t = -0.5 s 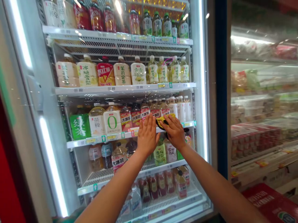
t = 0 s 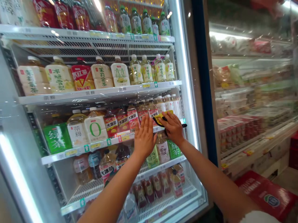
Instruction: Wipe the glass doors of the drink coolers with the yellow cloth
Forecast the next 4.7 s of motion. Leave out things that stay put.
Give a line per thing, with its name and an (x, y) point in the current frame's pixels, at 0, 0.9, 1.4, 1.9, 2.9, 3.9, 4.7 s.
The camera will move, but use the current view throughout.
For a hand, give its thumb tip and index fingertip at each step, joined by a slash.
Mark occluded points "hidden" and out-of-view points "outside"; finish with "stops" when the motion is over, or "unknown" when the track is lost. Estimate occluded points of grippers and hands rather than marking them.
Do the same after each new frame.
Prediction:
yellow cloth with black trim: (163, 118) (185, 107) (188, 111) (193, 125) (190, 138) (171, 139) (166, 140)
left hand: (157, 134)/(152, 117) (175, 130)/(173, 115) (176, 131)/(174, 116) (180, 140)/(179, 125) (181, 150)/(181, 135) (163, 157)/(158, 141) (147, 166)/(138, 148)
right hand: (167, 124)/(158, 118) (188, 113)/(182, 103) (192, 118)/(186, 109) (196, 132)/(190, 123) (194, 143)/(187, 136) (174, 146)/(166, 138) (167, 147)/(160, 138)

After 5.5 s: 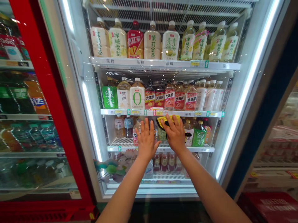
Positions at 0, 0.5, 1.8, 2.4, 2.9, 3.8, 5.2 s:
yellow cloth with black trim: (167, 121) (156, 118) (153, 120) (146, 118) (137, 118) (120, 131) (77, 130)
left hand: (159, 139)/(152, 121) (152, 141)/(144, 123) (166, 127)/(163, 113) (152, 126)/(154, 114) (142, 127)/(144, 116) (129, 137)/(122, 129) (89, 134)/(79, 124)
right hand: (169, 128)/(161, 119) (158, 127)/(149, 117) (174, 128)/(170, 116) (164, 135)/(162, 122) (157, 136)/(159, 122) (138, 135)/(135, 123) (116, 136)/(109, 123)

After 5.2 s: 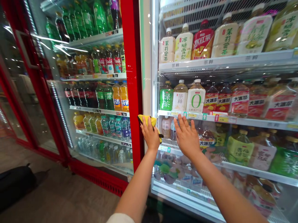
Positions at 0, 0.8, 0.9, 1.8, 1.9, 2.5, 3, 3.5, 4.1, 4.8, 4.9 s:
yellow cloth with black trim: (147, 122) (154, 129) (152, 129) (182, 133) (181, 135) (205, 145) (217, 148) (225, 149) (260, 158) (290, 139) (279, 141)
left hand: (154, 127)/(150, 117) (159, 136)/(158, 127) (157, 137)/(154, 127) (188, 144)/(190, 134) (187, 145)/(187, 134) (210, 153)/(213, 143) (223, 157)/(226, 145) (228, 158)/(236, 147) (259, 168)/(281, 163) (291, 153)/outside (282, 154)/outside
right hand: (177, 132)/(173, 119) (180, 145)/(175, 133) (183, 150)/(178, 137) (215, 167)/(209, 152) (218, 168)/(213, 152) (235, 166)/(233, 150) (247, 169)/(240, 153) (258, 170)/(255, 154) (283, 175)/(279, 159) outside outside

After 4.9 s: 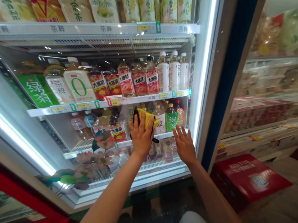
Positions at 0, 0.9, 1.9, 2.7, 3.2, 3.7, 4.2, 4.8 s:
yellow cloth with black trim: (146, 120) (176, 108) (193, 111) (202, 128) (197, 137) (197, 140) (191, 138) (175, 137)
left hand: (153, 129)/(153, 118) (178, 120)/(188, 110) (193, 119)/(203, 112) (203, 135)/(210, 131) (199, 145)/(204, 142) (199, 147)/(205, 142) (191, 144)/(198, 138) (174, 144)/(180, 136)
right hand: (178, 140)/(173, 129) (199, 136)/(201, 124) (209, 137)/(212, 124) (212, 143)/(215, 131) (208, 147)/(212, 137) (208, 158)/(212, 147) (201, 146)/(203, 136) (188, 145)/(192, 136)

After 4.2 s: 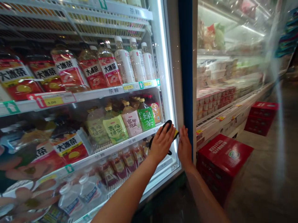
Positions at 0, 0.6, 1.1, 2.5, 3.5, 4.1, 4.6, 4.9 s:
yellow cloth with black trim: (169, 131) (149, 135) (138, 145) (72, 192) (43, 220) outside outside outside
left hand: (169, 139)/(175, 129) (151, 144)/(155, 132) (138, 153)/(142, 140) (82, 202)/(76, 190) outside/(42, 219) outside outside outside
right hand: (181, 138)/(180, 127) (167, 141)/(170, 129) (155, 152)/(159, 141) (110, 180)/(95, 176) (82, 201)/(54, 204) (58, 215)/(22, 221) outside outside

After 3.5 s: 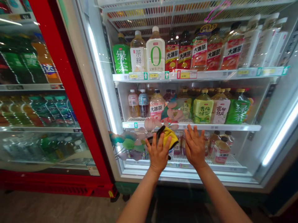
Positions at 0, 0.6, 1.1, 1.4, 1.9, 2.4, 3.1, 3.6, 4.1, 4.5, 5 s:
yellow cloth with black trim: (166, 138) (154, 140) (129, 138) (106, 139) (114, 148) (133, 154) (147, 147) (169, 151) (180, 154) (191, 162) (199, 165)
left hand: (165, 145)/(170, 136) (152, 147)/(157, 138) (131, 148)/(127, 137) (115, 145)/(102, 136) (119, 153)/(108, 145) (133, 164)/(131, 153) (145, 155)/(149, 147) (163, 157)/(172, 152) (173, 158)/(182, 155) (184, 164)/(194, 163) (191, 165)/(203, 164)
right hand: (187, 140)/(186, 130) (174, 140)/(173, 129) (162, 142)/(159, 130) (158, 141)/(155, 129) (154, 145)/(148, 134) (156, 157)/(147, 148) (172, 164)/(164, 158) (190, 168)/(181, 162) (206, 170)/(195, 163) (210, 170)/(200, 161) (226, 165)/(215, 155)

